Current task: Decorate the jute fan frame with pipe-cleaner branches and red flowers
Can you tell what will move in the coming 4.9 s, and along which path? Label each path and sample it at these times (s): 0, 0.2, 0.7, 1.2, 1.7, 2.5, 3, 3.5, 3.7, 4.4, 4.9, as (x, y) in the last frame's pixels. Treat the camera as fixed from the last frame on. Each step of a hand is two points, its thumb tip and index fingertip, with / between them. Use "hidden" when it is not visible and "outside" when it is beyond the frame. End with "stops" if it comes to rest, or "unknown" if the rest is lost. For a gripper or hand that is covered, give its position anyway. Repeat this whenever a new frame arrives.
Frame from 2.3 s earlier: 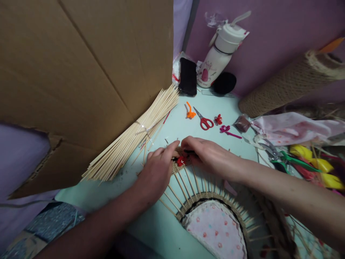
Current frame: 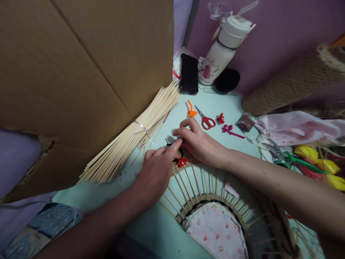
short black pipe cleaner: (180, 150) (180, 151) (188, 151) (190, 159) (189, 157) (193, 159) (194, 154) (193, 153) (192, 153) (194, 155) (193, 148)
left hand: (169, 160)/(182, 139) (169, 160)/(181, 139) (169, 161)/(181, 140) (168, 161)/(181, 140) (169, 163)/(177, 139) (178, 155)/(190, 133) (179, 151)/(183, 139) (180, 154)/(178, 141) (179, 155)/(178, 141) (179, 160)/(177, 149) (179, 159)/(175, 144)
right hand: (182, 143)/(173, 137) (184, 142)/(174, 135) (197, 147)/(190, 140) (200, 165)/(195, 165) (194, 160)/(192, 153) (199, 161)/(194, 154) (202, 157)/(194, 150) (201, 155)/(193, 149) (202, 156)/(193, 149) (205, 159)/(198, 157) (205, 147)/(196, 141)

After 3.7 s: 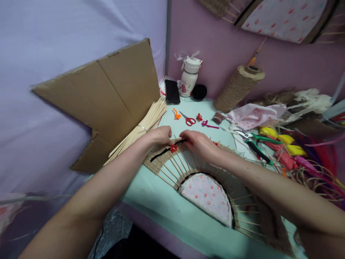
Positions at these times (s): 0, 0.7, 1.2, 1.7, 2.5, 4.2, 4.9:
right hand: (186, 141)/(179, 138) (188, 142)/(183, 143) (187, 135)/(181, 132) (186, 141)/(179, 136) (179, 141)/(171, 135) (187, 143)/(184, 145) (186, 142)/(186, 145)

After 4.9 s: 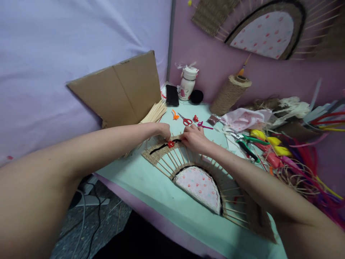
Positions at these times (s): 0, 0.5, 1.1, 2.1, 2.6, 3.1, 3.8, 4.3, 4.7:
right hand: (182, 139)/(183, 142) (182, 139)/(182, 142) (182, 140)/(181, 143) (183, 140)/(181, 143) (181, 137)/(180, 140) (183, 143)/(183, 145) stops

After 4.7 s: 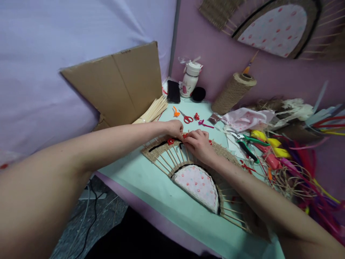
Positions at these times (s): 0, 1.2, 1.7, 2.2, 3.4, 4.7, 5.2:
right hand: (184, 142)/(183, 143) (189, 138)/(187, 139) (180, 140)/(179, 142) (186, 136)/(181, 137) (186, 142)/(183, 140) (190, 134)/(188, 136) (190, 135)/(187, 137)

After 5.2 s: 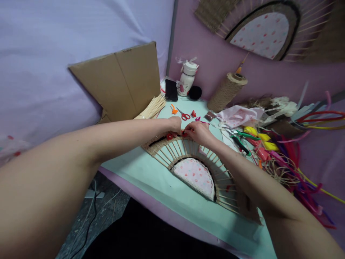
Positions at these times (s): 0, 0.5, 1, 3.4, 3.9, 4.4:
right hand: (187, 130)/(185, 133) (181, 134)/(180, 138) (185, 140)/(184, 139) (186, 141)/(183, 139) (185, 141)/(182, 138) (185, 141)/(185, 142)

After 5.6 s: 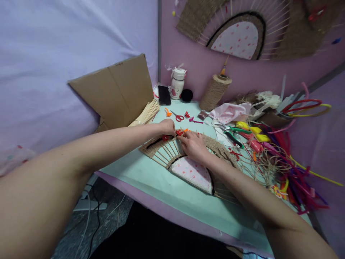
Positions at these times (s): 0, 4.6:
right hand: (182, 142)/(177, 138) (181, 135)/(179, 136)

